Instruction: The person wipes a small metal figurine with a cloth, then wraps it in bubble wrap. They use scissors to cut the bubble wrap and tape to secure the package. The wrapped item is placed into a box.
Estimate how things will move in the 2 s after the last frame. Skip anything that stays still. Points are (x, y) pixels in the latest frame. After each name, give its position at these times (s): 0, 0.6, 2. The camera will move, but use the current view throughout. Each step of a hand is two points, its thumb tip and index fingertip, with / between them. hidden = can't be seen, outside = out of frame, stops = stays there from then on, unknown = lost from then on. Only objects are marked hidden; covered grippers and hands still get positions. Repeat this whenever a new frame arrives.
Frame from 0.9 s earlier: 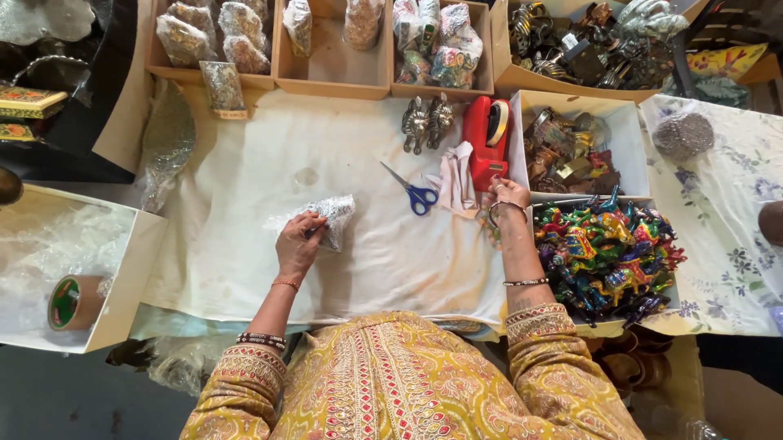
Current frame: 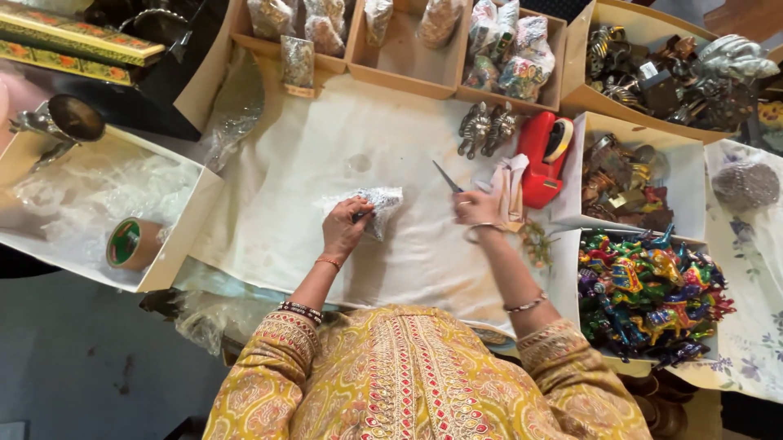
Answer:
right hand: (458, 201)/(455, 199) (374, 207)/(382, 210) (398, 224)/(400, 229)

